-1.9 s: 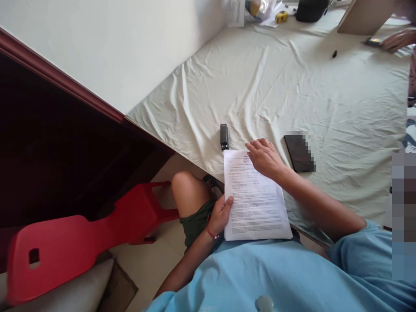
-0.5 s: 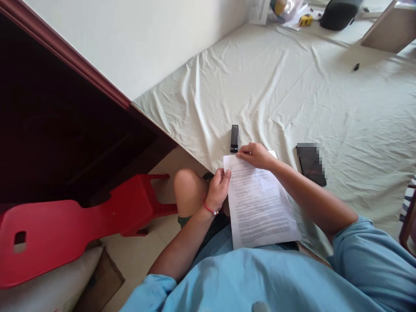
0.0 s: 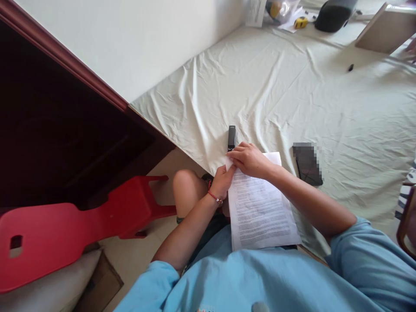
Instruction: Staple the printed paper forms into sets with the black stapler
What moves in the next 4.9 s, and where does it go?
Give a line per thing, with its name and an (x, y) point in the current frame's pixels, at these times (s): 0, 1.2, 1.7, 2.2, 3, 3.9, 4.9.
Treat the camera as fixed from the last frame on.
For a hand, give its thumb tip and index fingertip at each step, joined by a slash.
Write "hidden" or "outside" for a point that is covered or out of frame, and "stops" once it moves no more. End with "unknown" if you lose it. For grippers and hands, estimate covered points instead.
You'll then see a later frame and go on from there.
stack of printed paper forms: (260, 200) (253, 189) (253, 190) (253, 194) stops
left hand: (240, 162)/(238, 170) (232, 157)/(232, 157) (230, 158)/(231, 159) (230, 160)/(231, 166) (228, 178)/(230, 179) (241, 214)/(242, 211) (240, 217)/(241, 211)
right hand: (230, 160)/(226, 161) (238, 146)/(239, 150) (241, 149)/(226, 146) (249, 151)/(245, 141) (275, 167)/(277, 177) (274, 168)/(279, 178) (274, 167)/(274, 170)

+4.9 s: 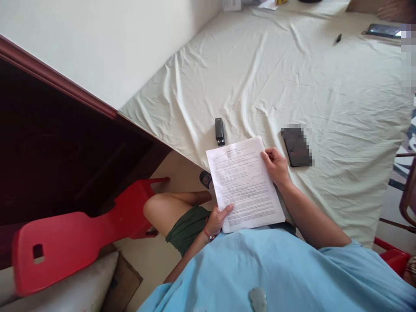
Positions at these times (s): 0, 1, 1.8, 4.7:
left hand: (233, 205)/(236, 199) (236, 208)/(238, 201) (239, 215)/(243, 203) (238, 212)/(238, 202)
right hand: (261, 153)/(263, 156) (262, 154)/(265, 158) (261, 154)/(263, 158) (257, 160)/(258, 163)

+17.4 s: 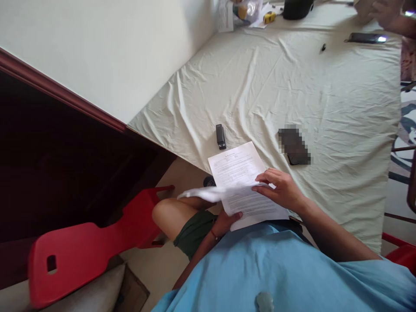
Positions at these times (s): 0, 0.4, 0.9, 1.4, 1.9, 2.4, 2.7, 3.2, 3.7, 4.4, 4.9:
stack of printed paper forms: (244, 186) (247, 186) (246, 181) (247, 177) (254, 183) (255, 183) (255, 186) (249, 179) (248, 175) stops
left hand: (241, 208)/(240, 199) (242, 215)/(243, 200) (230, 200)/(233, 196) (221, 164)/(225, 162) (232, 163)/(234, 164) (230, 158)/(235, 163) (232, 161)/(233, 164) (222, 161)/(222, 162) (221, 158)/(222, 160) (223, 158)/(225, 160) (224, 159)/(226, 161)
right hand: (254, 187)/(258, 185) (265, 169)/(270, 158) (258, 175)/(257, 173) (263, 171)/(262, 165) (236, 150)/(235, 153) (230, 149)/(230, 155) (231, 150)/(230, 154) (231, 145)/(228, 147) (228, 142)/(227, 144) (230, 138)/(221, 135) (229, 144)/(218, 142)

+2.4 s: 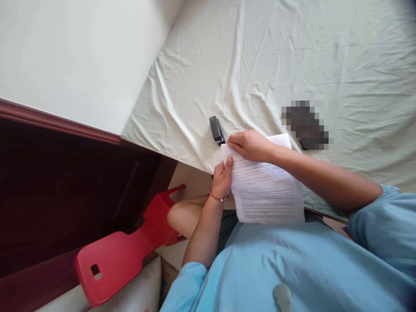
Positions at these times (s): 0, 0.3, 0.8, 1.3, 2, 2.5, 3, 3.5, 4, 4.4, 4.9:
stack of printed paper forms: (264, 180) (265, 182) (256, 173) (255, 169) (256, 168) (256, 170) (258, 181) (256, 176) (243, 163) (245, 155) (245, 155)
left hand: (230, 157)/(238, 159) (234, 159)/(236, 160) (224, 158)/(223, 159) (222, 156)/(223, 157) (224, 155)/(226, 157) (226, 156)/(228, 158) (228, 162)/(229, 168) (227, 165)/(227, 175) (212, 164)/(216, 174) (221, 162)/(226, 164) (223, 164)/(226, 175)
right hand: (229, 146)/(231, 152) (231, 144)/(231, 149) (230, 138)/(228, 141) (227, 135)/(226, 137) (227, 131)/(216, 129) (228, 139)/(215, 138) (247, 135)/(248, 141) (255, 140)/(253, 141) (255, 129)/(250, 129) (260, 122)/(259, 126) (262, 120)/(265, 130)

